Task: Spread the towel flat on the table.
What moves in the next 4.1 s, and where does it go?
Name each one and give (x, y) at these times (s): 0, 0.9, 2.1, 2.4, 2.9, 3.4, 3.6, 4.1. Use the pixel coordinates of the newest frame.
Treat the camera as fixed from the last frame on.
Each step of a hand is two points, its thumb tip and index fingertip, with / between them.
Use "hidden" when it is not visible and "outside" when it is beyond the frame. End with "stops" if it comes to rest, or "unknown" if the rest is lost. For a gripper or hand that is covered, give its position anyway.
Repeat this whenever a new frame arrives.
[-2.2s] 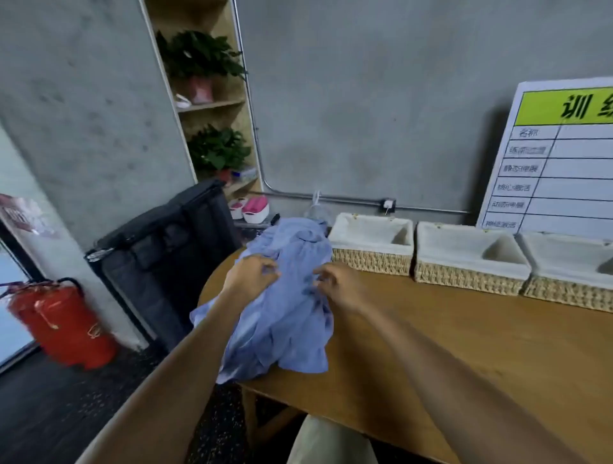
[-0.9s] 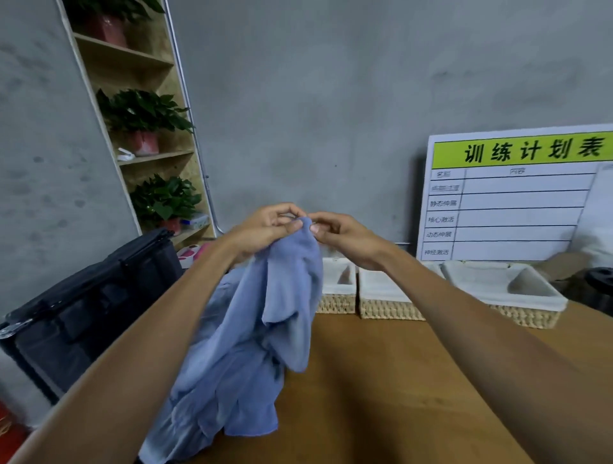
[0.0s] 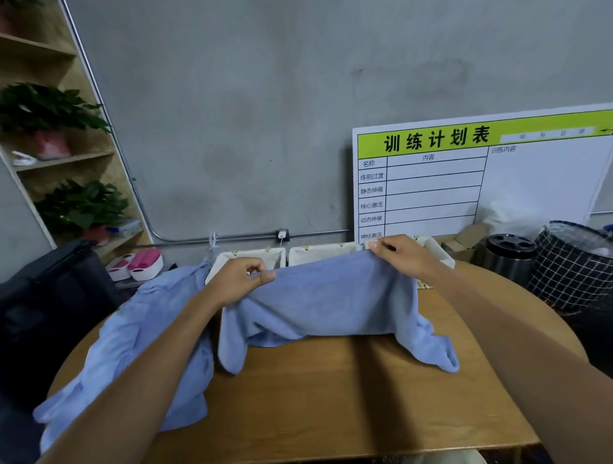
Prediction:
blue towel: (330, 301) (329, 298) (359, 376) (351, 371) (357, 369) (361, 373) (360, 366) (356, 359)
left hand: (276, 272)/(265, 280) (261, 238)/(251, 239) (287, 319)/(284, 320) (290, 339)/(287, 326) (276, 346)/(276, 332) (278, 347)/(277, 337) (256, 357)/(260, 355) (269, 354)/(273, 336)
right hand: (370, 245)/(389, 260) (403, 219)/(404, 224) (381, 309)/(389, 314) (383, 309)/(390, 312) (385, 305)/(390, 310) (325, 323)/(325, 318) (306, 344)/(304, 329) (285, 363)/(286, 350)

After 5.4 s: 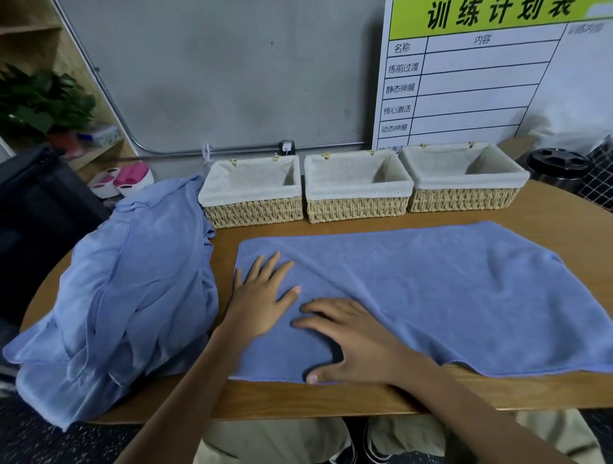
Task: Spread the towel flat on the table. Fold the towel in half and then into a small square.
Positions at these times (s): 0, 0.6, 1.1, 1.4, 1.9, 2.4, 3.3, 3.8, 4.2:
blue towel: (412, 292) (410, 294) (407, 306) (400, 305) (393, 306) (390, 300) (431, 282) (418, 287) (413, 283)
left hand: (297, 288)/(291, 260) (291, 275)/(290, 258) (300, 286)/(292, 259) (313, 275)/(304, 253) (388, 273)/(375, 245) (468, 228)/(457, 223) (524, 225)/(543, 199) (511, 226)/(522, 215) (520, 235)/(520, 239)
right hand: (305, 373)/(295, 316) (326, 302)/(324, 272) (368, 285)/(359, 257) (432, 267)/(423, 244) (427, 270)/(422, 245) (499, 248)/(485, 236) (564, 204)/(547, 206) (555, 231)/(557, 215) (554, 223)/(560, 221)

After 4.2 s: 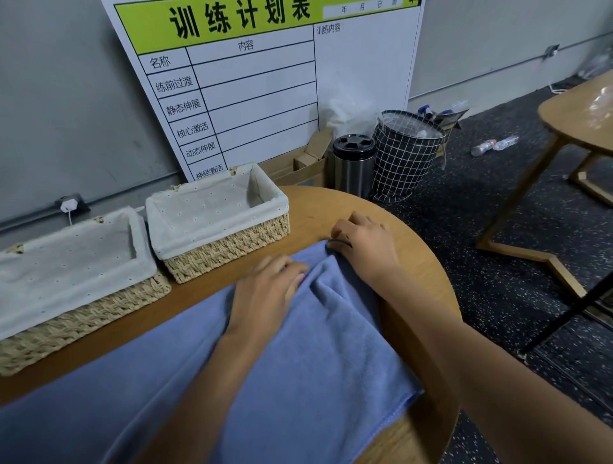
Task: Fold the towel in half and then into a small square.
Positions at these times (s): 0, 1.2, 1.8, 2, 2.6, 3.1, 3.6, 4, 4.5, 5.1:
blue towel: (192, 397) (155, 416) (153, 417) (160, 416) (167, 415) (164, 416) (163, 415) (173, 409) (178, 400) (180, 393)
left hand: (298, 272)/(302, 274) (348, 363)/(313, 296) (350, 361)/(315, 289) (377, 370)/(339, 291) (394, 385)/(356, 303) (385, 372)/(351, 296) (398, 380)/(362, 303) (407, 297)/(399, 266) (410, 306)/(397, 265) (351, 253)/(344, 235)
right hand: (329, 240)/(335, 233) (369, 283)/(352, 263) (381, 280)/(369, 261) (381, 291)/(376, 259) (397, 318)/(388, 258) (421, 325)/(401, 258) (430, 322)/(413, 264) (418, 309)/(423, 300) (453, 329)/(464, 317) (449, 331)/(470, 320)

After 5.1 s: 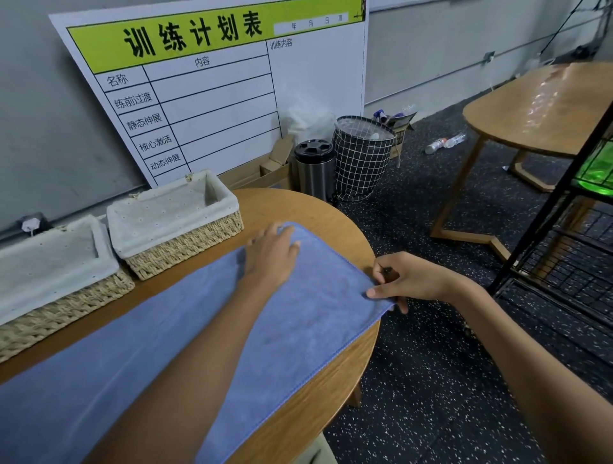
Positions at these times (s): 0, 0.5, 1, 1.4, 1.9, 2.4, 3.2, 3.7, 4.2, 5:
blue towel: (144, 368) (138, 386) (168, 389) (164, 392) (152, 392) (144, 400) (141, 428) (126, 408) (118, 421) (111, 434)
left hand: (295, 242)/(290, 227) (238, 257)/(243, 248) (28, 366)/(38, 357) (40, 358)/(43, 353) (26, 357)/(33, 344) (18, 358)/(25, 355) outside outside outside outside
right hand: (368, 295)/(387, 285) (304, 270)/(316, 267) (133, 311)/(127, 303) (163, 297)/(167, 290) (148, 287)/(162, 290) (144, 286)/(158, 286) (160, 382)/(173, 374) (185, 388)/(178, 382) (193, 401)/(177, 396) (201, 413)/(202, 393)

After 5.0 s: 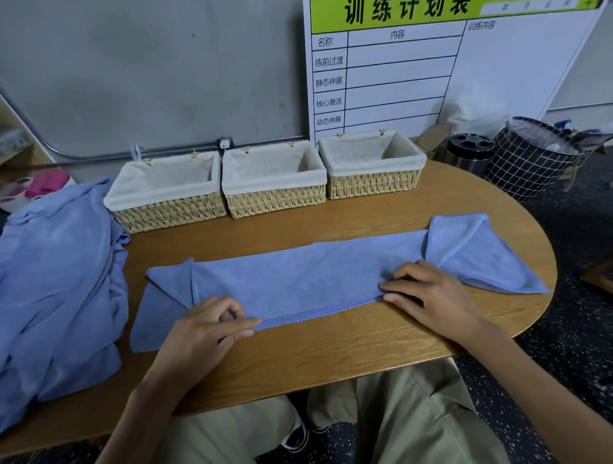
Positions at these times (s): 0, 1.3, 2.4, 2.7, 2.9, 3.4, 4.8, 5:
blue towel: (330, 277) (335, 263) (334, 267) (340, 265) (338, 264) (330, 270) (329, 270) (325, 271)
left hand: (250, 329)/(258, 325) (172, 323)/(159, 303) (146, 324)/(155, 306) (193, 307)/(200, 295) (190, 304)/(193, 290) (197, 297)/(191, 274) (261, 289)/(239, 263) (264, 290)/(241, 266)
right hand: (386, 294)/(382, 285) (260, 295)/(258, 278) (243, 314)/(242, 301) (246, 311)/(251, 309) (248, 303)/(254, 307) (305, 272)/(309, 275) (399, 269)/(400, 269) (408, 268)/(411, 273)

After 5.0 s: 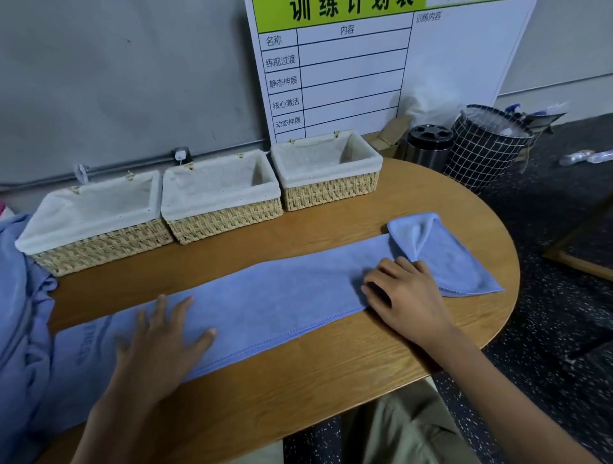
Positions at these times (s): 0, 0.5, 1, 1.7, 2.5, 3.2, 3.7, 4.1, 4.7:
blue towel: (283, 297) (269, 301) (281, 298) (288, 297) (285, 299) (284, 297) (278, 302) (275, 300) (263, 306)
left hand: (215, 328)/(190, 300) (404, 235)/(394, 252) (429, 232)/(410, 219) (467, 250)/(482, 223) (460, 259)/(478, 245) (438, 223)/(438, 220) (452, 241)/(447, 233) (466, 222)/(464, 217) (406, 207)/(412, 200)
right hand: (369, 283)/(374, 287) (449, 257)/(440, 246) (460, 276)/(452, 256) (475, 258)/(464, 247) (477, 254)/(484, 260) (495, 261)/(485, 252) (484, 258)/(497, 258) (485, 259)/(495, 254) (452, 236)/(458, 239)

